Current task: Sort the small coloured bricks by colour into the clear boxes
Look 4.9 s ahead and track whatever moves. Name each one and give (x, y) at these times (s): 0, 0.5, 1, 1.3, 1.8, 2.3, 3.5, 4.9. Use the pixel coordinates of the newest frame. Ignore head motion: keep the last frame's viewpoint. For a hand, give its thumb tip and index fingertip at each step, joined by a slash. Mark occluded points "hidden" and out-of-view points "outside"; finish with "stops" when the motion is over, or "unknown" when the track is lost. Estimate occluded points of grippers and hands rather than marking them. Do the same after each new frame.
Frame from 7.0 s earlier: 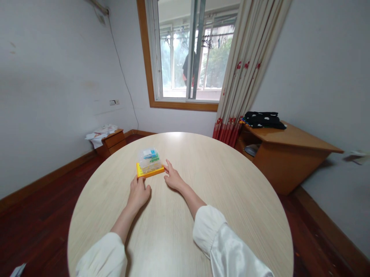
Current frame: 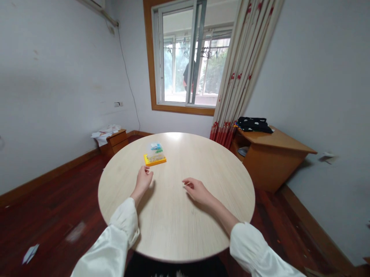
small clear plastic box: (156, 147) (155, 146) (156, 146) (156, 145) (155, 145) (160, 142) (172, 163) (171, 159)
bunch of small blue bricks: (158, 146) (158, 145) (158, 145) (158, 146) (157, 145) (161, 142) (171, 162) (172, 166)
left hand: (152, 172)/(150, 169) (152, 163)/(148, 153) unknown
right hand: (186, 186)/(182, 182) (168, 164)/(170, 153) (166, 158)/(167, 147) (156, 151)/(153, 138) (155, 151)/(152, 140) (158, 147)/(157, 139) (179, 164)/(176, 162) (176, 165)/(175, 164)

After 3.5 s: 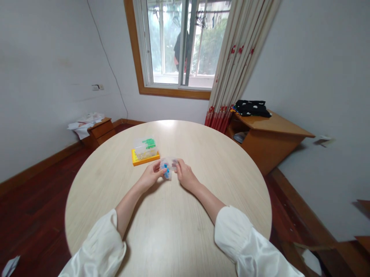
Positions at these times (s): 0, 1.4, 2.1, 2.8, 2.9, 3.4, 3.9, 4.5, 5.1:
small clear plastic box: (168, 168) (165, 163) (197, 152) stops
clear hinged plastic box: (145, 145) (145, 145) (145, 145) (147, 145) (149, 147) (157, 152) (160, 157) (165, 164) (164, 164)
clear hinged plastic box: (146, 150) (146, 150) (146, 150) (148, 152) (149, 153) (158, 162) (158, 173) stops
bunch of small blue bricks: (166, 168) (168, 176) (166, 180) stops
bunch of small green bricks: (150, 143) (150, 143) (150, 143) (152, 145) (154, 146) (162, 152) (166, 158) (173, 169) (172, 171)
left hand: (169, 170)/(170, 162) (159, 162)/(158, 158) (143, 158)/(138, 148) (146, 159)/(143, 149) (147, 158)/(144, 150) (150, 159)/(150, 154) (159, 163)/(152, 154) (165, 165)/(161, 156) (166, 166)/(162, 154)
right hand: (176, 165)/(173, 162) (173, 168)/(171, 167) (196, 157)/(196, 159) (189, 158)/(187, 152) (180, 161)/(180, 151) (164, 170)/(166, 152) (171, 164)/(169, 156) (166, 169)/(166, 161) (168, 170)/(163, 162)

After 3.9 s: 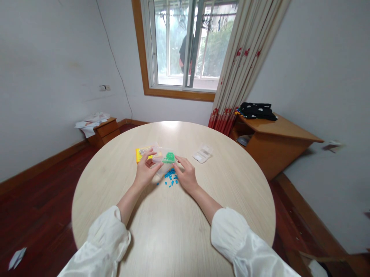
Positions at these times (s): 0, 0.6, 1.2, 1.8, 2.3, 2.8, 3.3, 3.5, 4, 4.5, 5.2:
clear hinged plastic box: (164, 157) (168, 164) (168, 164) (172, 169) (176, 165) (176, 165) (179, 165) (179, 165) (171, 160) (170, 158) (186, 157)
bunch of small green bricks: (169, 158) (176, 169) (176, 171) (175, 174) (175, 168) (175, 167) (179, 179) stops
left hand: (163, 163)/(157, 154) (169, 165)/(165, 155) (170, 166)/(166, 154) (171, 168)/(165, 153) (169, 168)/(165, 156) (169, 170)/(169, 159) (169, 174)/(177, 166) (170, 175)/(177, 167) (165, 161)/(157, 154) (165, 162)/(158, 159) (165, 162)/(158, 160)
right hand: (174, 164)/(173, 156) (170, 169)/(170, 161) (172, 170)/(167, 162) (181, 162)/(175, 166) (191, 156)/(184, 157) (196, 154)/(191, 156) (197, 154)/(192, 154) (197, 154)/(192, 153) (181, 161)/(182, 158) (180, 163)/(182, 158) (190, 159)/(187, 160)

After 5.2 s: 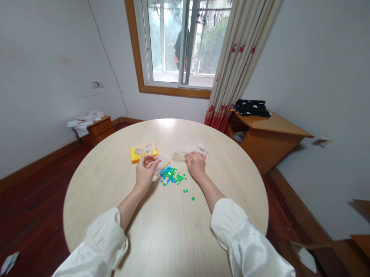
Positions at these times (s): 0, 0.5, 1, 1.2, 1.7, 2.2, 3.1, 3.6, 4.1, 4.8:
small clear plastic box: (201, 150) (201, 150) (212, 151) stops
clear hinged plastic box: (182, 155) (181, 153) (193, 149) (195, 147) stops
clear hinged plastic box: (160, 167) (160, 167) (160, 167) (159, 165) (157, 159) (160, 163) (167, 161) (170, 163) (171, 156) (162, 151)
left hand: (159, 160)/(152, 158) (158, 160)/(151, 158) (153, 159)/(148, 159) (157, 165)/(153, 161) (160, 165)/(152, 158) (164, 164)/(158, 155) (161, 163)/(158, 154) (161, 166)/(161, 161) (160, 161)/(156, 159) (158, 164)/(158, 162)
right hand: (185, 157)/(182, 157) (186, 158)/(184, 158) (197, 156)/(196, 157) (198, 157)/(198, 157) (183, 157)/(182, 149) (170, 166)/(167, 162) (184, 157)/(179, 155) (190, 155)/(183, 154) (187, 154)/(187, 145) (173, 161)/(171, 161)

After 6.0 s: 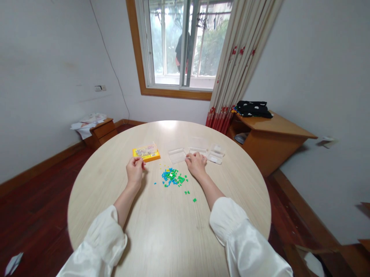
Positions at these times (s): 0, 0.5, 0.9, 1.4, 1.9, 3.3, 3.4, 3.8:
clear hinged plastic box: (147, 151) (147, 151) (150, 154) (155, 159) (163, 162) (171, 164) stops
bunch of small beige bricks: hidden (151, 150) (153, 154) (158, 161) hidden (168, 170) (169, 172) (173, 177)
left hand: (142, 159)/(142, 160) (145, 161)/(142, 152) unknown
right hand: (187, 159)/(187, 157) (189, 158)/(190, 154) (189, 157)/(189, 152) (174, 166)/(173, 153) (166, 170)/(166, 157) (189, 154)/(183, 154) stops

